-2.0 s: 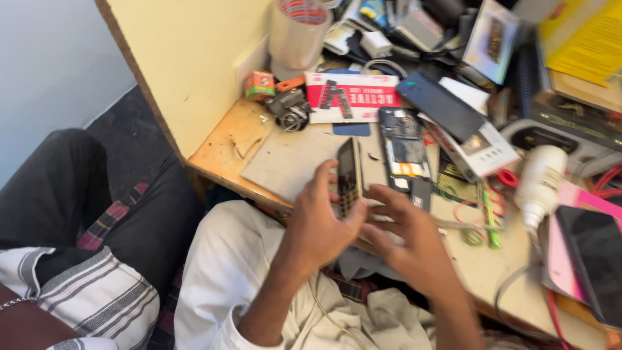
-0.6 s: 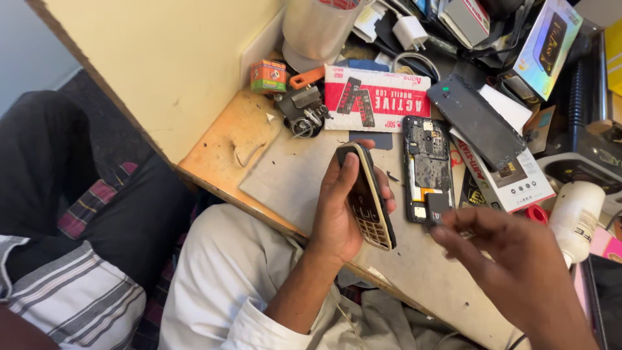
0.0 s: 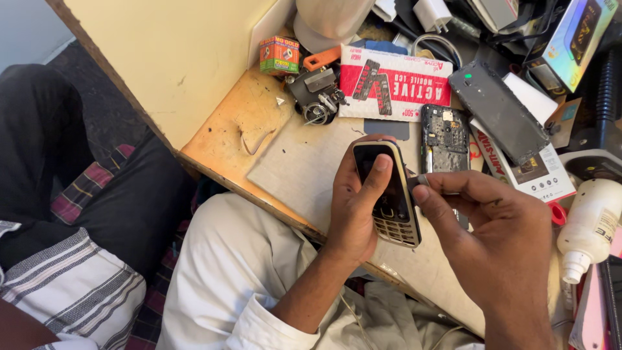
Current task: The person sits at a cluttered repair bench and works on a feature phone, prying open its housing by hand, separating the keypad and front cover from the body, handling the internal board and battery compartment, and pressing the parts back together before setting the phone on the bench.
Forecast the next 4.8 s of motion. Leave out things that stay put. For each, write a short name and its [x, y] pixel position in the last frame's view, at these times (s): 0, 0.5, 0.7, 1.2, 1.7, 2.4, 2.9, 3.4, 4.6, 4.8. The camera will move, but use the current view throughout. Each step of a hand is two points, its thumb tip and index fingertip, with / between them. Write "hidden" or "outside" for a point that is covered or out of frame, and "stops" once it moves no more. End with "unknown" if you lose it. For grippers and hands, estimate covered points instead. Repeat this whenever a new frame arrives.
black and gold feature phone: [388, 193] [389, 189] [393, 195] [397, 208] [408, 208] [413, 209] [413, 214] [407, 215] stops
small dark pry pick: [416, 182] [418, 184] [422, 189] [423, 194] [440, 186] [446, 188] [448, 187] [436, 200] [438, 213] [437, 213]
left hand: [383, 160]/[387, 145] [400, 172]/[368, 130] [408, 172]/[390, 129] [415, 200]/[399, 151] [440, 223]/[411, 159] [443, 228]/[420, 163] [434, 233]/[421, 166] [433, 226]/[412, 158] [432, 238]/[414, 167] [432, 233]/[410, 158]
right hand: [423, 195]/[428, 183] [421, 194]/[433, 190] [426, 201]/[436, 193] [425, 207]/[433, 199] [442, 191]/[452, 182] [451, 187]/[464, 182] [453, 199]/[460, 190] [442, 212]/[448, 200] [443, 213]/[446, 203] [446, 219]/[447, 206]

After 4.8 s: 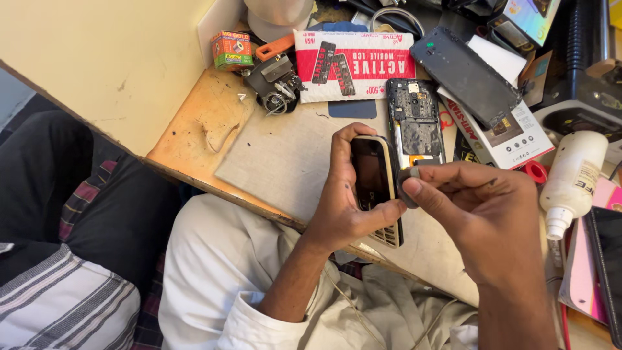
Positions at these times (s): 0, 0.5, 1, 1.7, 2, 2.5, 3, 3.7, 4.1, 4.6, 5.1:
black and gold feature phone: [377, 191] [380, 188] [382, 185] [385, 184] [388, 184] [389, 187] [394, 189] [379, 178] [367, 171] [335, 163] [338, 164]
small dark pry pick: [408, 184] [409, 179] [413, 171] [412, 172] [415, 160] [414, 160] [422, 154] [431, 183] [432, 186] hidden hidden
left hand: [403, 204]/[373, 133] [408, 207]/[372, 134] [415, 208]/[375, 137] [414, 207]/[384, 139] [417, 209]/[388, 136] [414, 212]/[391, 138] [418, 213]/[399, 139] [403, 194]/[372, 119] [377, 180]/[349, 112] [343, 169]/[314, 102] [350, 176]/[320, 105]
right hand: [417, 189]/[417, 176] [418, 192]/[423, 176] [417, 182]/[427, 167] [413, 178]/[424, 166] [418, 166]/[428, 161] [419, 168]/[425, 157] [422, 161]/[434, 153] [438, 184]/[444, 173] [432, 186]/[433, 171] [373, 150]/[377, 145] [391, 176]/[383, 153]

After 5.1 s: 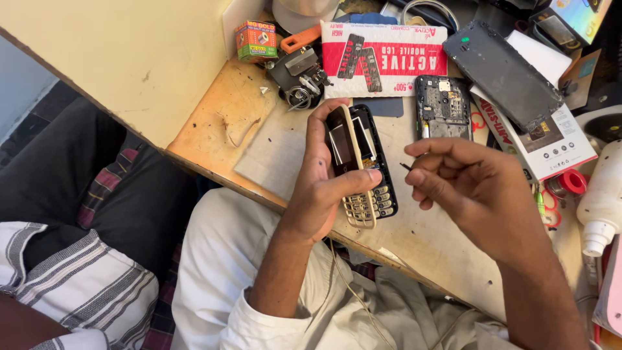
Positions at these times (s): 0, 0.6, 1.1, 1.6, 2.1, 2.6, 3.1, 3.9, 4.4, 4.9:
black and gold feature phone: [362, 165] [364, 164] [368, 165] [369, 165] [369, 166] [369, 166] [367, 167] [380, 173] [395, 191] [386, 192]
left hand: [374, 179]/[346, 102] [365, 176]/[344, 101] [375, 175]/[352, 100] [378, 176]/[356, 100] [380, 177]/[358, 99] [380, 180]/[356, 102] [380, 189]/[356, 107] [375, 184]/[351, 109] [397, 204]/[368, 127] [401, 200]/[366, 128]
right hand: [417, 180]/[410, 155] [421, 176]/[411, 165] [415, 174]/[414, 152] [414, 172]/[409, 154] [411, 172]/[404, 157] [404, 170]/[402, 157] [402, 165]/[407, 156] [376, 195]/[402, 146] [389, 182]/[407, 160] [408, 174]/[397, 164]

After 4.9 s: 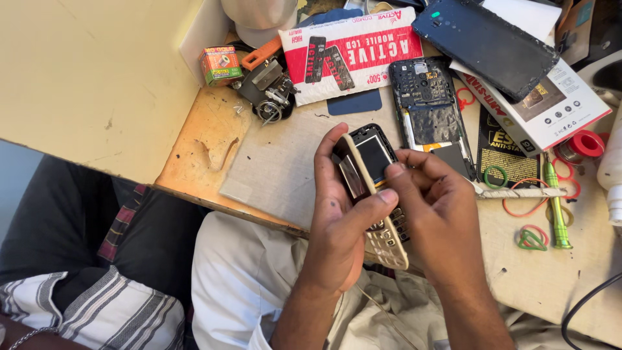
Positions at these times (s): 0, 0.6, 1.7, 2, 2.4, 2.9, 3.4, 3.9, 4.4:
black and gold feature phone: [375, 190] [389, 174] [381, 180] [384, 186] [404, 189] [409, 196] [395, 195] [370, 200] [372, 203]
left hand: [385, 198]/[343, 127] [416, 165]/[355, 116] [363, 157]/[357, 125] [376, 154]/[370, 131] [396, 171]/[392, 141] [382, 168]/[392, 150] [368, 161]/[379, 145] [319, 157]/[340, 139] [333, 160]/[353, 151]
right hand: [396, 166]/[386, 158] [387, 222]/[412, 154] [375, 218]/[409, 166] [385, 228]/[406, 166] [443, 217]/[441, 176] [451, 223]/[448, 184] [443, 200]/[436, 193] [397, 251]/[424, 194] [394, 250]/[413, 191]

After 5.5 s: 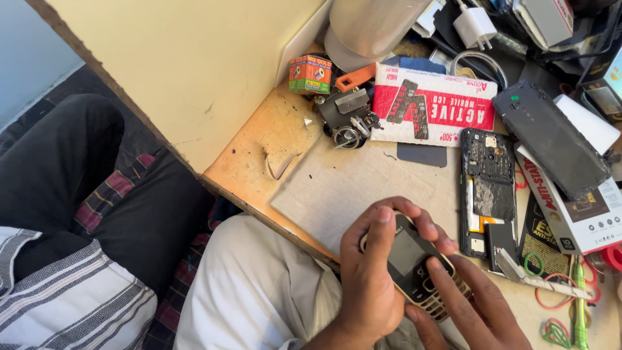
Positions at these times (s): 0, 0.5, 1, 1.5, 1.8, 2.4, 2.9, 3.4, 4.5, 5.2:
black and gold feature phone: [416, 265] [415, 270] [402, 271] [406, 275] [420, 282] [451, 285] [434, 292] [442, 292] [430, 300] [440, 323]
left hand: [382, 211]/[414, 215] [385, 213]/[414, 215] [377, 215]/[397, 213] [389, 221]/[410, 208] [370, 220]/[401, 219] [443, 296]/[441, 270] [435, 303]/[434, 282] [430, 301]/[431, 280] [406, 310]/[422, 279] outside/[452, 316]
right hand: [411, 310]/[433, 267] [414, 315]/[446, 268] [398, 317]/[423, 270] [398, 319]/[423, 269] [423, 306]/[444, 258] [473, 307]/[475, 281] [464, 315]/[475, 290] [494, 333]/[497, 303] [448, 321]/[454, 299] [463, 324]/[471, 294]

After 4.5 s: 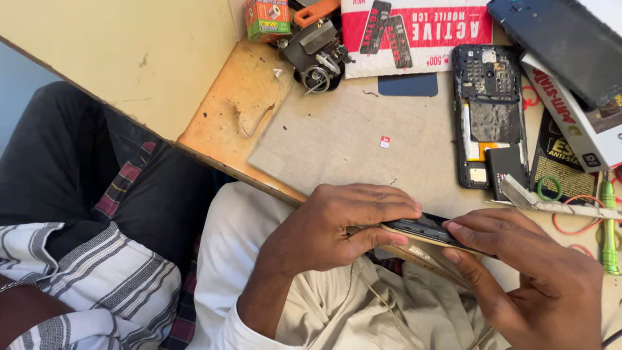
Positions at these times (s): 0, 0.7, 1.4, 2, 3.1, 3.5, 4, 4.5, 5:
black and gold feature phone: [428, 233] [433, 252] [461, 322] [488, 209] [414, 194] [446, 192] [492, 189] [473, 205] [483, 229]
left hand: [400, 245]/[414, 212] [417, 278]/[434, 238] outside/[463, 340] [510, 213]/[490, 169] [375, 163]/[410, 135] [386, 156]/[410, 133] [424, 200]/[449, 176] [414, 204]/[444, 199] [425, 221]/[442, 203]
right hand: [452, 253]/[455, 229] [467, 254]/[472, 221] [509, 286]/[496, 258] [488, 218]/[516, 176] [415, 238]/[439, 173] [455, 239]/[470, 168] [581, 227]/[608, 159] [541, 242]/[555, 194] [516, 245]/[540, 180]

